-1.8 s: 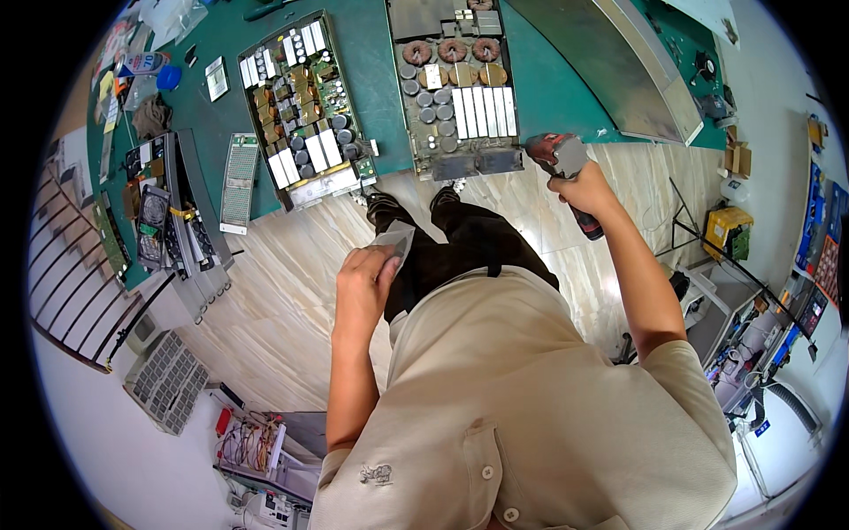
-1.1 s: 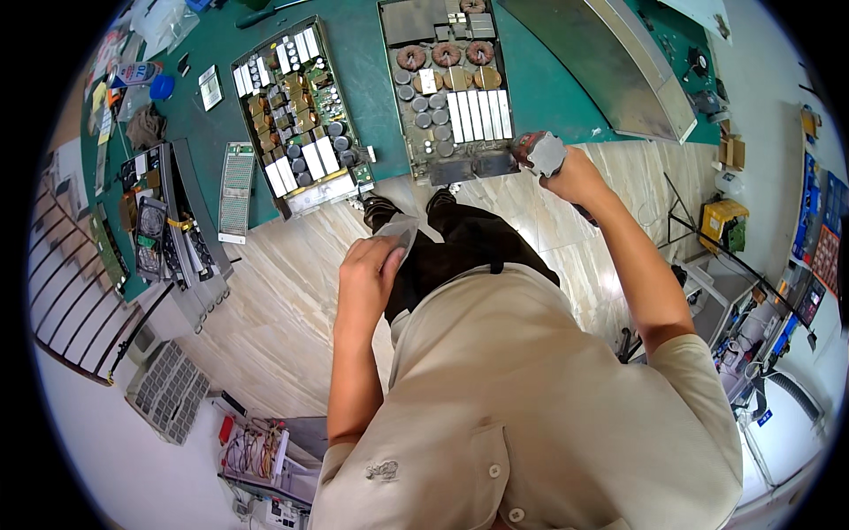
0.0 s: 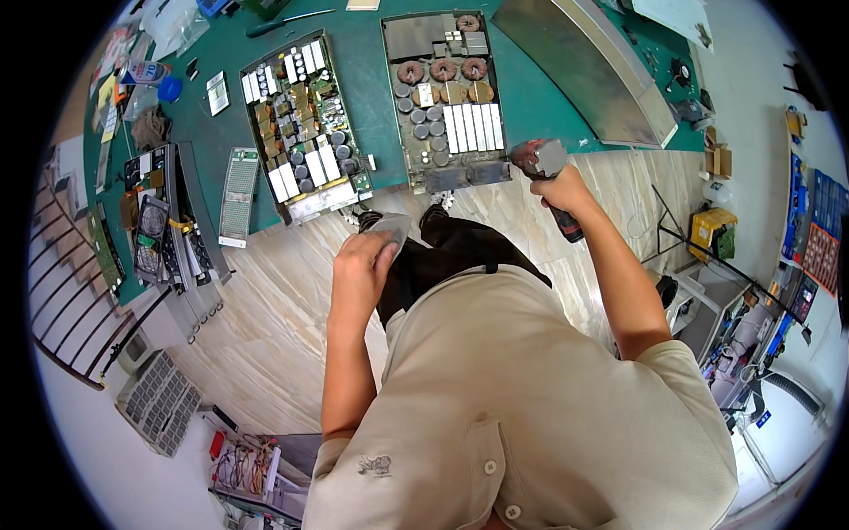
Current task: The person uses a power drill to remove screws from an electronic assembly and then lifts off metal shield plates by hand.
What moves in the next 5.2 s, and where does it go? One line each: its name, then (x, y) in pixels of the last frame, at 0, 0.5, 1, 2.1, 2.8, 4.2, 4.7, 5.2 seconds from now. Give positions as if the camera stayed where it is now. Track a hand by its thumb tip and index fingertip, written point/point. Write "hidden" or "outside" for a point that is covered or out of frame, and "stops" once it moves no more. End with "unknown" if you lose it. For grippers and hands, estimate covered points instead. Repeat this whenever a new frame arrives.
red and black cordless drill: (544, 162) (546, 160) (565, 200) (509, 166) (503, 166) (500, 160) (514, 163) (529, 219)
small clear plastic bag: (391, 229) (396, 230) (414, 218) (380, 239) (376, 242) (378, 242) (381, 239) (408, 233)
left hand: (393, 247)/(389, 236) (397, 245)/(393, 234) (414, 233)/(407, 215) (385, 255)/(379, 244) (381, 258)/(376, 245) (382, 257)/(376, 246) (386, 254)/(380, 242) (414, 248)/(406, 225)
right hand: (533, 188)/(538, 179) (533, 187)/(537, 178) (547, 235)/(537, 211) (505, 196)/(504, 182) (499, 194)/(501, 181) (497, 188)/(499, 167) (507, 194)/(508, 177) (523, 264)/(507, 242)

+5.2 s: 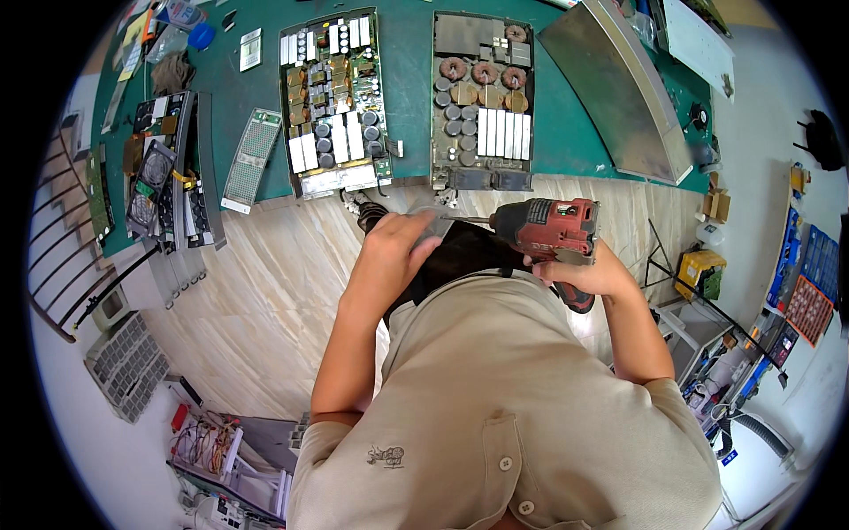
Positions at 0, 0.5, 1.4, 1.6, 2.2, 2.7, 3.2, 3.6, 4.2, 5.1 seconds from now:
red and black cordless drill: (554, 229) (555, 214) (490, 133) (493, 143) (496, 143) (569, 152) (570, 117) (562, 113) (566, 104) (566, 98)
small clear plastic bag: (432, 224) (420, 220) (387, 234) (389, 235) (388, 240) (375, 191) (374, 172) (378, 167) (365, 170) (387, 165)
left hand: (436, 240)/(432, 216) (419, 237)/(416, 225) (384, 253)/(381, 238) (387, 253)/(384, 237) (385, 257)/(382, 241) (367, 208)/(366, 190) (368, 196)/(368, 178) (370, 189)/(372, 172) (360, 190)/(359, 172) (379, 183)/(380, 167)
right hand: (542, 271)/(529, 248) (537, 254)/(525, 228) (485, 166)/(489, 159) (487, 176)/(490, 169) (486, 173)/(483, 162) (545, 171)/(547, 154) (551, 135)/(555, 132) (544, 131)/(552, 126) (552, 124)/(556, 120) (551, 120)/(553, 114)

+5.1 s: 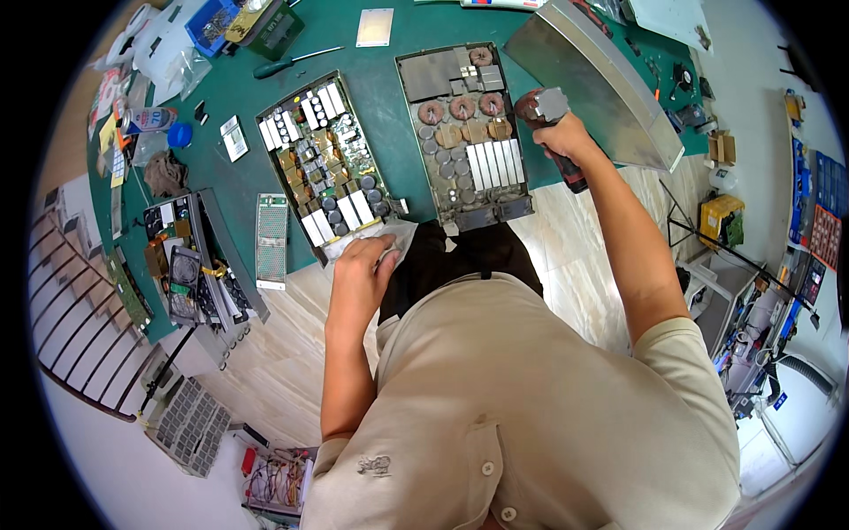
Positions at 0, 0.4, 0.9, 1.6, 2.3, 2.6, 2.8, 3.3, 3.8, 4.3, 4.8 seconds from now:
red and black cordless drill: (545, 110) (543, 113) (555, 117) (567, 213) (529, 118) (527, 118) (527, 118) (519, 108) (516, 110) (527, 112) (553, 205)
small clear plastic bag: (395, 237) (394, 237) (397, 236) (443, 188) (371, 241) (371, 243) (371, 242) (385, 232) (381, 236) (378, 237) (406, 201)
left hand: (394, 255)/(390, 240) (391, 258)/(389, 241) (395, 256)/(391, 239) (440, 210)/(438, 193) (376, 260)/(370, 245) (377, 262)/(370, 247) (377, 262)/(370, 247) (389, 254)/(382, 239) (386, 255)/(379, 242) (381, 257)/(375, 243) (410, 221)/(403, 197)
right hand: (536, 138)/(537, 129) (532, 137)/(537, 132) (541, 145)/(545, 133) (551, 259)/(537, 229) (517, 145)/(519, 137) (517, 145)/(519, 137) (516, 143)/(518, 136) (508, 134)/(512, 133) (507, 135)/(513, 131) (516, 139)/(518, 131) (538, 252)/(523, 223)

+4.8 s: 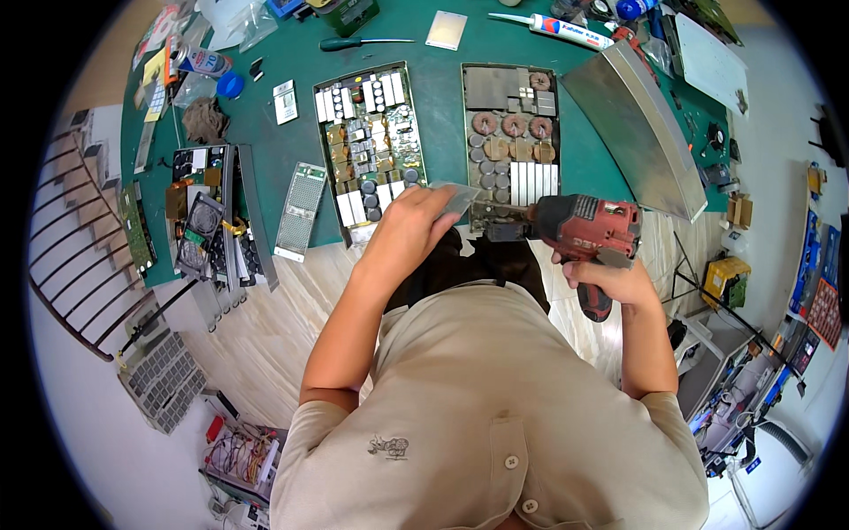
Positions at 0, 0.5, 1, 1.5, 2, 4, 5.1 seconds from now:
red and black cordless drill: (590, 229) (576, 166) (544, 144) (544, 143) (530, 133) (568, 218) (510, 121)
small clear plastic bag: (455, 197) (431, 225) (401, 237) (401, 234) (406, 234) (457, 192) (395, 236)
left hand: (454, 218)/(453, 193) (431, 243)/(428, 232) (404, 257)/(400, 242) (404, 255)/(401, 239) (405, 255)/(403, 240) (454, 211)/(453, 196) (397, 252)/(392, 242)
right hand: (569, 269)/(560, 240) (558, 196)/(555, 179) (531, 168)/(537, 160) (531, 167)/(539, 163) (522, 154)/(525, 138) (554, 258)/(541, 235) (495, 152)/(502, 135)

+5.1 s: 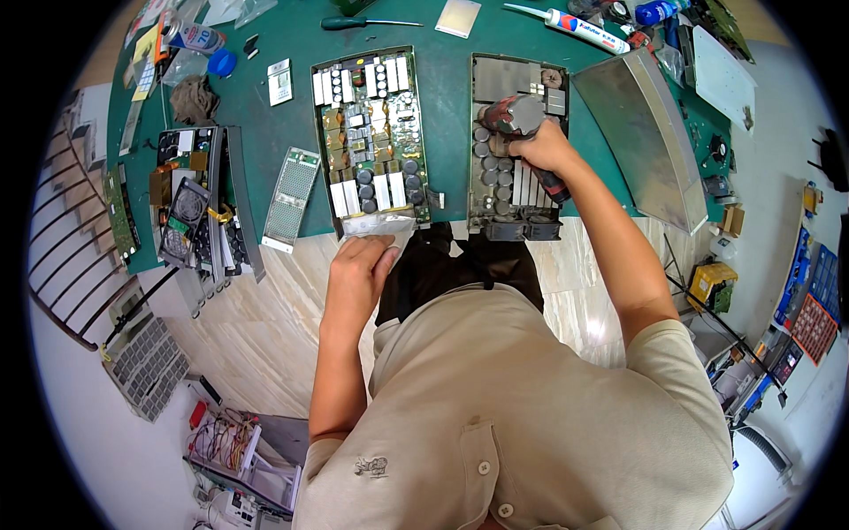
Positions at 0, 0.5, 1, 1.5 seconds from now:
red and black cordless drill: (517, 117) (515, 119) (489, 115) (492, 104)

